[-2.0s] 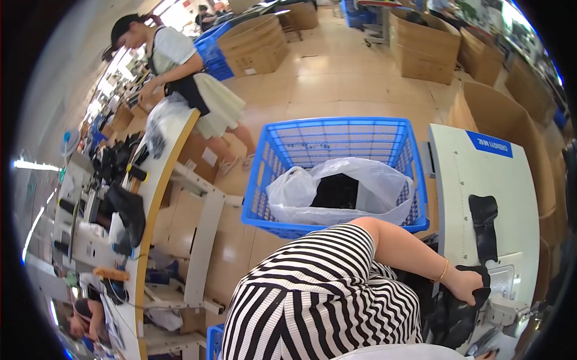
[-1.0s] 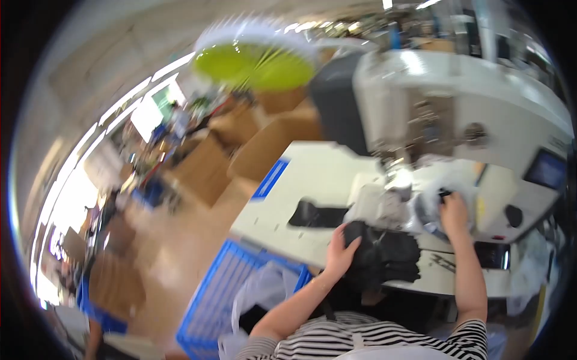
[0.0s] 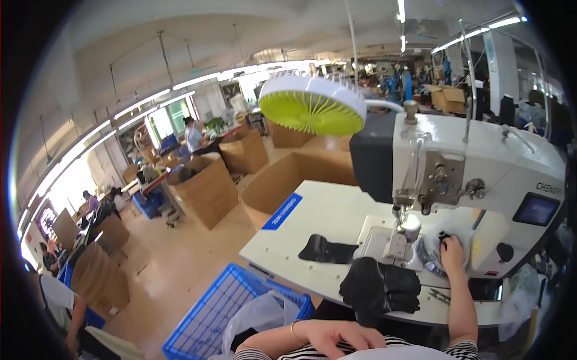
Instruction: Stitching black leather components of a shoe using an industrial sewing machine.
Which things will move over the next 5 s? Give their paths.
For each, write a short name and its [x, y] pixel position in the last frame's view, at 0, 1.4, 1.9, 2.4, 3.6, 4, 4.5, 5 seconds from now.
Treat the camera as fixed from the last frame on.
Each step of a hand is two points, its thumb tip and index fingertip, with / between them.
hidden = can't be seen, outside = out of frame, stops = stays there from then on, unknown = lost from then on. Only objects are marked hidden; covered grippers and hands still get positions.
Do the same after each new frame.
stack of black leather pieces: [380, 288] [380, 288] [380, 288] [380, 288] [381, 278] [383, 278] [381, 278] [386, 277]
left hand: outside [389, 356]/[408, 342] [406, 344]/[415, 330] [403, 339]/[410, 315] [388, 308]/[404, 281] [386, 305]/[388, 271] [383, 307]/[387, 278] [378, 310]/[378, 272]
right hand: [444, 244]/[445, 243] [440, 237]/[442, 234] [441, 238]/[443, 234] [441, 239]/[443, 235] [441, 238]/[442, 236] [442, 238]/[444, 235] [445, 231]/[448, 230] [403, 258]/[402, 244]

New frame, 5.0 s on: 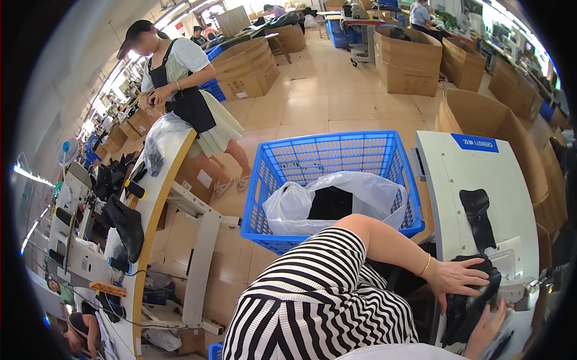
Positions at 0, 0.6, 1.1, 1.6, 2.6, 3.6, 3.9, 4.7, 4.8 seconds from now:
stack of black leather pieces: [469, 301] [466, 300] [463, 313] [468, 296] [460, 302] [469, 301] stops
left hand: [437, 314]/[479, 294] [437, 313]/[481, 292] [440, 317]/[482, 294] [480, 253]/[496, 230] [475, 269]/[488, 244] [432, 277]/[445, 257] [434, 271]/[446, 254] [475, 293]/[485, 266] [473, 297]/[486, 267]
right hand: [492, 309]/[504, 300] [479, 289]/[493, 277] [479, 296]/[495, 284] [458, 316]/[482, 307] [450, 320]/[469, 315] [500, 355]/[506, 354] [498, 346]/[504, 343] [504, 335]/[511, 332] [504, 335]/[509, 334]

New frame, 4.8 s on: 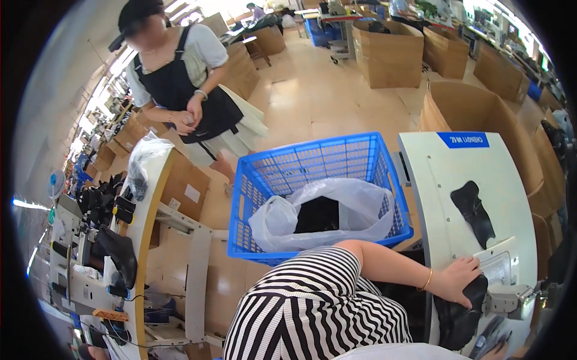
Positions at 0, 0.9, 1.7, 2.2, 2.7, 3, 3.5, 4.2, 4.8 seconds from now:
stack of black leather pieces: [462, 310] [466, 324] stops
black leather shoe upper: hidden [468, 308] [467, 310] [469, 313] [473, 322] [472, 327] stops
left hand: [465, 306]/[478, 274] [470, 295]/[489, 273] [479, 291]/[477, 288] [467, 312]/[468, 307] [470, 322]/[480, 316] [470, 322]/[478, 315] [480, 318]/[481, 318] [468, 326]/[476, 321] [469, 329]/[477, 323]
right hand: [501, 337]/[507, 335] [510, 348]/[510, 349] [469, 321]/[465, 317] [469, 323]/[464, 324] [464, 334]/[471, 328] [464, 334]/[469, 331] [458, 335]/[468, 332] [462, 335]/[470, 334] [463, 335]/[473, 332]

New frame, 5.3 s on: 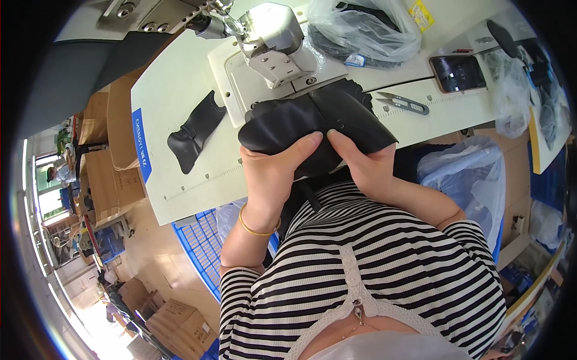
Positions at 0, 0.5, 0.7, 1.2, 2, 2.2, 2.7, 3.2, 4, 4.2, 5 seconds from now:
black leather shoe upper: [318, 121] [311, 109] [307, 108] [286, 84] [263, 41] [261, 42] [262, 40] [260, 41] [261, 37] [263, 38] [283, 90]
left hand: [315, 134]/[303, 122] [296, 124]/[280, 101] [294, 124]/[277, 99] [267, 97]/[257, 77] [236, 43]/[232, 34] [234, 43]/[231, 35] [235, 43]/[232, 31] [233, 42]/[233, 35] [227, 39]/[231, 30] [211, 47]/[220, 40] [269, 107]/[263, 87]
right hand: [335, 137]/[330, 120] [346, 110]/[332, 108] [345, 111]/[330, 101] [327, 89]/[315, 82] [292, 19]/[285, 46] [289, 25]/[282, 42] [287, 24]/[282, 41] [287, 24]/[281, 43] [288, 28]/[294, 60] [291, 25]/[291, 52] [297, 102]/[291, 83]

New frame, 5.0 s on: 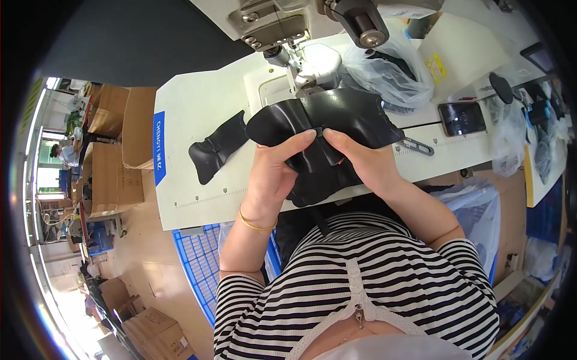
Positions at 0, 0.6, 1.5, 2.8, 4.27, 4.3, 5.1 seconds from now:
black leather shoe upper: [321, 122] [320, 128] [321, 128] [304, 78] [303, 73] [303, 74] [276, 118]
left hand: [308, 135]/[304, 117] [315, 137]/[303, 116] [314, 141]/[306, 122] [289, 81]/[287, 72] [280, 69]/[282, 64] [281, 70]/[283, 66] [229, 118]/[236, 118]
right hand: [332, 134]/[328, 117] [331, 140]/[328, 122] [331, 142]/[330, 127] [347, 62]/[339, 66] [340, 49]/[334, 54] [340, 49]/[334, 54] [339, 108]/[330, 108]

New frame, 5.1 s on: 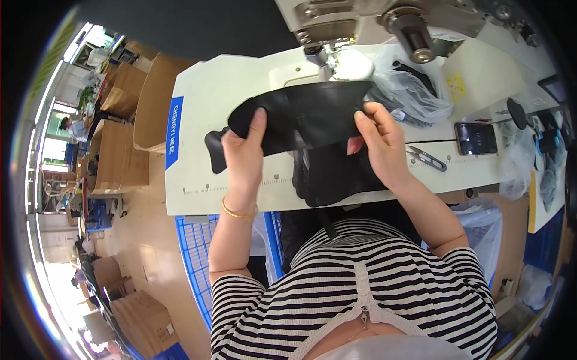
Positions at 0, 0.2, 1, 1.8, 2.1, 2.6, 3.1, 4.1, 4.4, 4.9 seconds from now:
black leather shoe upper: [302, 115] [231, 131] [232, 138] stops
black leather shoe upper: hidden hidden hidden [358, 159] [358, 159] [358, 159] [363, 161] [349, 162] [354, 160] [382, 169]
left hand: [254, 110]/[260, 111] [210, 127]/[211, 130] [316, 155]/[310, 135] [312, 139]/[303, 123] [411, 135]/[424, 116] [383, 114]/[389, 96] [319, 158]/[298, 140] [342, 165]/[339, 166] [343, 165]/[340, 160] [353, 181]/[347, 159]
right hand: [365, 114]/[355, 113] [373, 121]/[370, 116] [346, 162]/[343, 136] [399, 100]/[394, 83] [406, 114]/[406, 89] [410, 98]/[412, 82] [403, 85]/[403, 81] [351, 167]/[351, 166] [355, 167]/[361, 165] [371, 173]/[367, 159]

